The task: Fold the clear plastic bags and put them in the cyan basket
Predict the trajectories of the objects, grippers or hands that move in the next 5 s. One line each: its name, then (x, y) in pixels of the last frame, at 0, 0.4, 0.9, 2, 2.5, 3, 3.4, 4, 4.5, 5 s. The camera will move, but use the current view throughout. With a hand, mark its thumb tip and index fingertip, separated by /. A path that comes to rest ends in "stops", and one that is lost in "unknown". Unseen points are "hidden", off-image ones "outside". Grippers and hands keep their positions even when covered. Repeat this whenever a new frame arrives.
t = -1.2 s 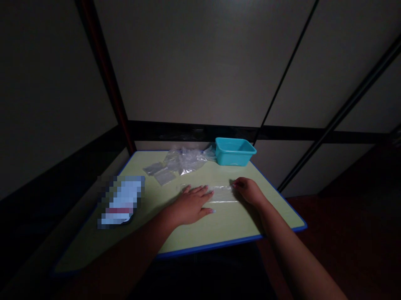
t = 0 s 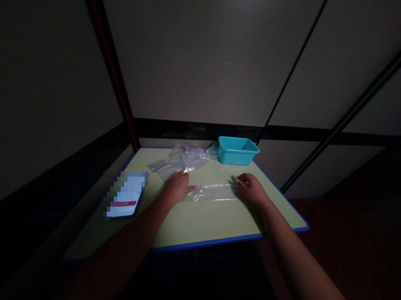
left hand: (195, 188)/(188, 184) (193, 184)/(188, 181) (192, 188)/(187, 187) (192, 185)/(187, 186) (196, 182)/(191, 176) (217, 199)/(210, 181) unknown
right hand: (237, 180)/(237, 180) (237, 180)/(237, 180) (236, 180)/(237, 181) (216, 203)/(211, 186) (211, 215)/(201, 192) (216, 203)/(209, 184) (224, 192)/(222, 178) (232, 185)/(231, 171) (218, 197)/(215, 180) (222, 193)/(218, 175)

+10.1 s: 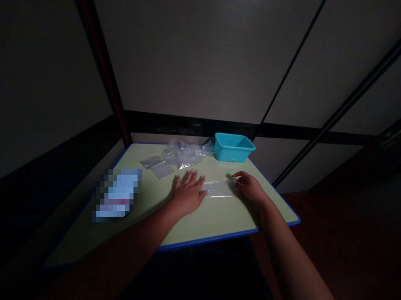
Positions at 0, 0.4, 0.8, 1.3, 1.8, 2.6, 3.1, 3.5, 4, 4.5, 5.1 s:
left hand: (206, 191)/(205, 177) (202, 190)/(203, 178) (208, 187)/(207, 184) (205, 188)/(203, 188) (198, 189)/(196, 182) (199, 190)/(196, 184) (200, 196)/(199, 183) (210, 202)/(215, 187) (211, 202)/(214, 179) (199, 189)/(200, 175) (200, 189)/(199, 175)
right hand: (232, 181)/(233, 178) (230, 182)/(233, 177) (231, 182)/(232, 178) (231, 183)/(231, 178) (230, 181)/(231, 179) (230, 182)/(231, 179) (232, 182)/(230, 180) (236, 185)/(232, 179) (237, 176)/(236, 170) (204, 205)/(203, 184) (219, 196)/(221, 182)

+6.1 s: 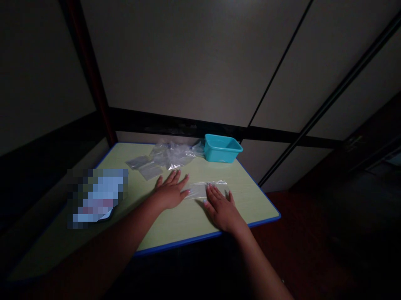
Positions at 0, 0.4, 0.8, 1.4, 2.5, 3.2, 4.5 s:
right hand: (204, 202)/(206, 187) (222, 199)/(226, 186) (224, 197)/(228, 186) (187, 204)/(188, 185) (217, 192)/(218, 180) (223, 188)/(224, 179) (223, 188)/(223, 183)

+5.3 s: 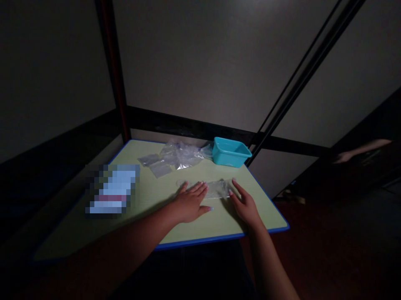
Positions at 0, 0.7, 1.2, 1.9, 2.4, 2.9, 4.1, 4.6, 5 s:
right hand: (229, 192)/(231, 180) (231, 193)/(231, 187) (228, 194)/(227, 190) (228, 186)/(230, 174) (213, 195)/(217, 181) (215, 194)/(218, 179) (226, 191)/(224, 180) (225, 190)/(221, 177) (231, 189)/(227, 179)

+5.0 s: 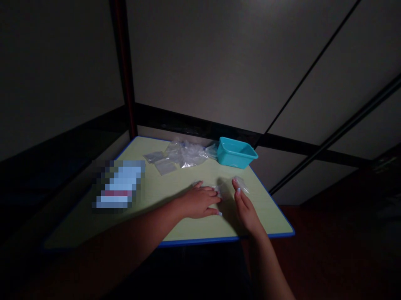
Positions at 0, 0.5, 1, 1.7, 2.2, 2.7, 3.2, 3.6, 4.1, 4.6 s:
clear plastic bag: (224, 187) (221, 185) (216, 183) (211, 185) (209, 188) (212, 188) (211, 187) (210, 188) (207, 190) (207, 189)
left hand: (219, 214)/(222, 202) (219, 214)/(219, 204) (218, 213)/(220, 205) (204, 173)/(203, 179) (207, 174)/(208, 175) (215, 192)/(217, 173) (206, 179)/(216, 170) (204, 189)/(217, 171) (198, 167)/(200, 172) (206, 169)/(209, 173)
right hand: (236, 190)/(231, 180) (228, 192)/(225, 179) (218, 193)/(216, 179) (212, 198)/(212, 183) (205, 202)/(204, 188) stops

